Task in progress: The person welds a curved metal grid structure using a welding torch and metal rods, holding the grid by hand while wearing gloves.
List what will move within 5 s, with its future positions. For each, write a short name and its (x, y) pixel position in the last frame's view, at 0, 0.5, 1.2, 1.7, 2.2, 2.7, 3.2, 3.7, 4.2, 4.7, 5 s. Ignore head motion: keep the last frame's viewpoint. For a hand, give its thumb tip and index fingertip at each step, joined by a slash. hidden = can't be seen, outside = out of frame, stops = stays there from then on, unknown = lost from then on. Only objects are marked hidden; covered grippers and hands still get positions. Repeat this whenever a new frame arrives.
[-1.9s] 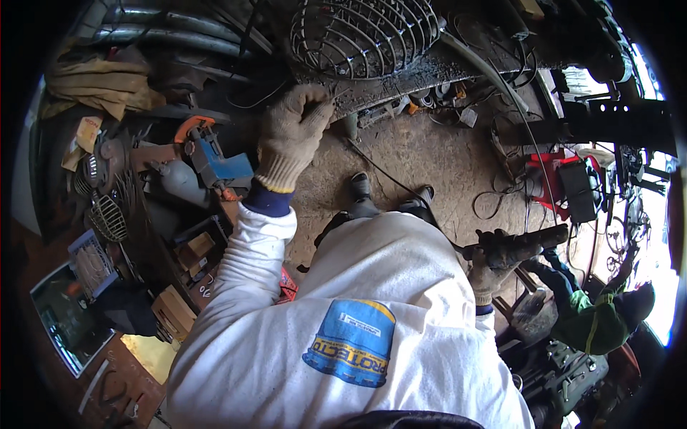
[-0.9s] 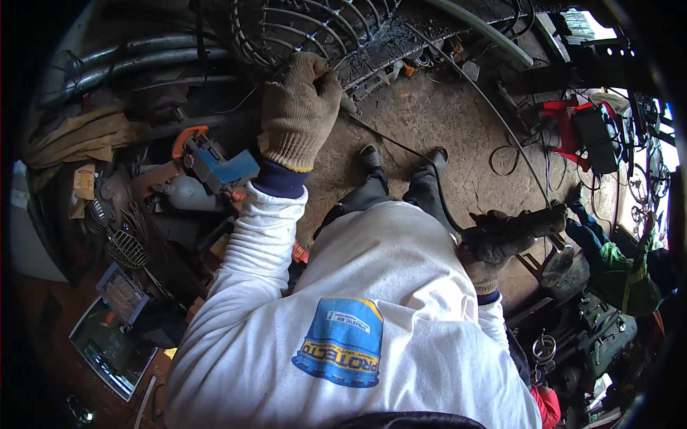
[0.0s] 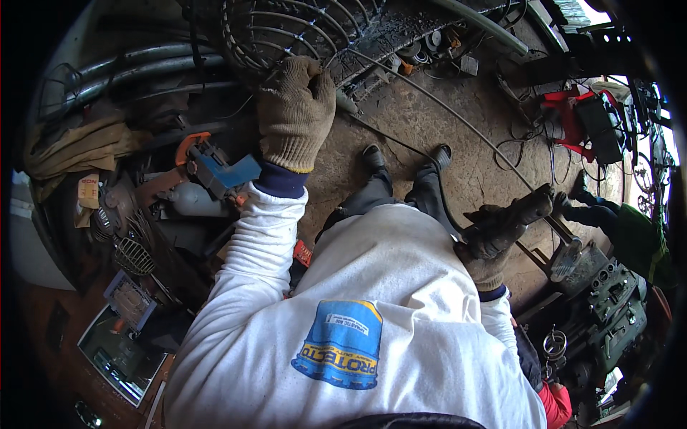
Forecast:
welding torch (electrode holder with rod): (517, 214) (515, 208) (514, 205) (522, 206) (520, 201) (517, 197) (516, 195) (517, 188) (533, 187) (525, 197) (519, 193)
short thin metal rod: (331, 60) (331, 61) hidden hidden hidden (338, 58) (339, 58) (341, 58) (342, 58) (345, 54) (346, 54)
left hand: (325, 72)/(316, 71) (327, 72)/(318, 71) (330, 75)/(321, 71) (342, 81)/(321, 60) (334, 65)/(323, 67) (335, 68)/(325, 68) (334, 71)/(324, 69) (340, 68)/(329, 67) stops
right hand: (455, 242)/(483, 215) (453, 240)/(489, 207) (452, 238)/(489, 203) (459, 233)/(483, 204) (469, 224)/(492, 201) (459, 235)/(492, 201) (459, 236)/(492, 201) (472, 232)/(495, 194) (490, 229)/(510, 191) (467, 235)/(502, 200) (466, 231)/(497, 196)

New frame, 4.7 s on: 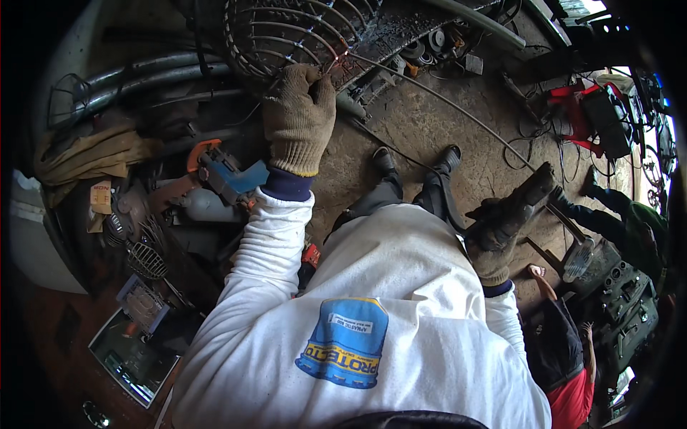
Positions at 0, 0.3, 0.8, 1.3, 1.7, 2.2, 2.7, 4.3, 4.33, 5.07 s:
welding torch (electrode holder with rod): (523, 198) (516, 194) (515, 193) (514, 196) (515, 197) (511, 194) (509, 192) (522, 199) (523, 199) (543, 209)
left hand: (329, 78)/(316, 79) (328, 78)/(318, 78) (327, 82)/(316, 80) (329, 81)/(311, 72) (319, 83)/(310, 78) (321, 82)/(311, 83) (322, 82)/(311, 82) (274, 125)/(267, 115) (276, 125)/(270, 116) (232, 22)/(216, 11)
right hand: (464, 239)/(499, 202) (463, 234)/(494, 198) (459, 234)/(494, 198) (455, 232)/(489, 198) (467, 221)/(483, 200) (458, 234)/(484, 200) (452, 237)/(485, 198) (462, 232)/(497, 202) (463, 233)/(497, 203) (490, 231)/(524, 204)

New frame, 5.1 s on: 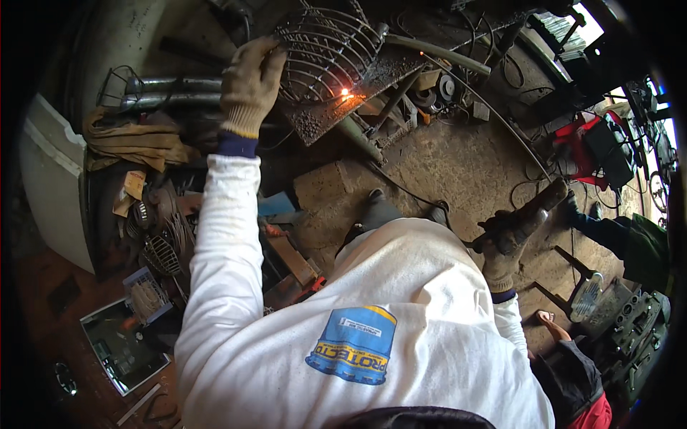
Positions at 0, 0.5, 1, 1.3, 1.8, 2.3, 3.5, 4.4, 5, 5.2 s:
curved metal wire grid basket: (325, 56) (325, 58) (325, 57) (316, 59) (288, 87) (294, 121) (312, 124) stops
welding torch (electrode holder with rod): (535, 213) (502, 256) (497, 259) (501, 250) (508, 243) (500, 235) (478, 224) (476, 219) stops
left hand: (281, 51)/(271, 41) (319, 10)/(321, 4) (297, 7)/(310, 10) (272, 12)/(282, 12) (230, 40)/(246, 62) (234, 104)/(256, 111) (263, 148)/(254, 118) (273, 152)/(257, 117) (247, 124)/(259, 127) (248, 123)/(260, 130)
right hand: (486, 239)/(516, 212) (454, 257)/(494, 244) (448, 258)/(486, 248) (456, 253)/(487, 241) (461, 252)/(494, 233) (453, 257)/(491, 229) (433, 249)/(469, 220) (427, 243)/(470, 213) (432, 245)/(472, 214) (426, 237)/(465, 210)

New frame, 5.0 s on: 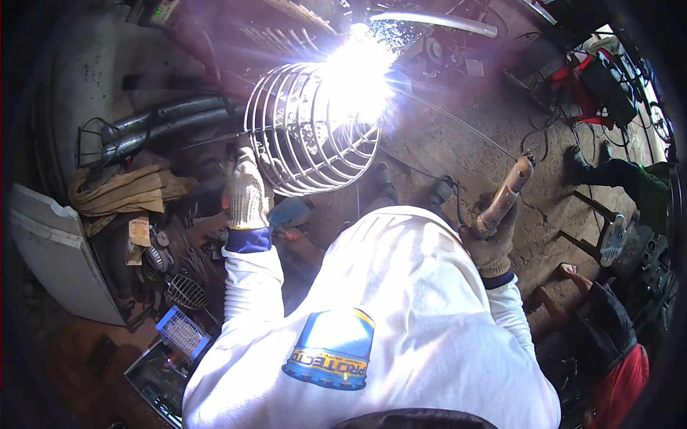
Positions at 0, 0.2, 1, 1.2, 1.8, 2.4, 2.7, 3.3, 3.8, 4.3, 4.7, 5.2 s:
left hand: (238, 143)/(252, 142) (239, 142)/(254, 145) (273, 164)/(252, 133) (275, 167)/(250, 135) (282, 154)/(251, 135) (243, 143)/(260, 139) (245, 142)/(259, 139) (239, 135)/(253, 133) (236, 135)/(241, 132) (236, 134)/(249, 134) (237, 134)/(254, 133) (238, 139)/(241, 141)

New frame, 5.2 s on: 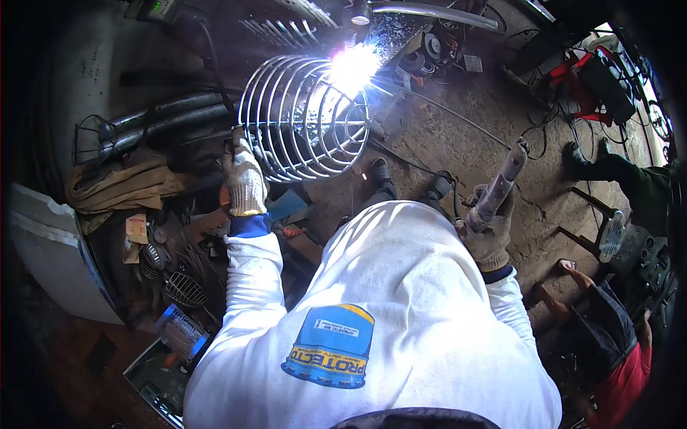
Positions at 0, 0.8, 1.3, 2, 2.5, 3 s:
curved metal wire grid basket: (304, 118) (303, 117) (303, 118) (285, 96) (270, 70) (276, 74)
welding torch (electrode holder with rod): (500, 183) (507, 181) (509, 183) (520, 190) (518, 191) (511, 182)
left hand: (233, 134)/(237, 136) (232, 128)/(240, 125) (239, 126)/(243, 124) (198, 120)/(202, 117) (188, 97)/(186, 95) (190, 97)/(189, 91)
right hand: (457, 218)/(492, 181) (464, 213)/(505, 176) (464, 216)/(505, 178) (474, 223)/(510, 186) (469, 225)/(504, 189) (468, 221)/(499, 181)

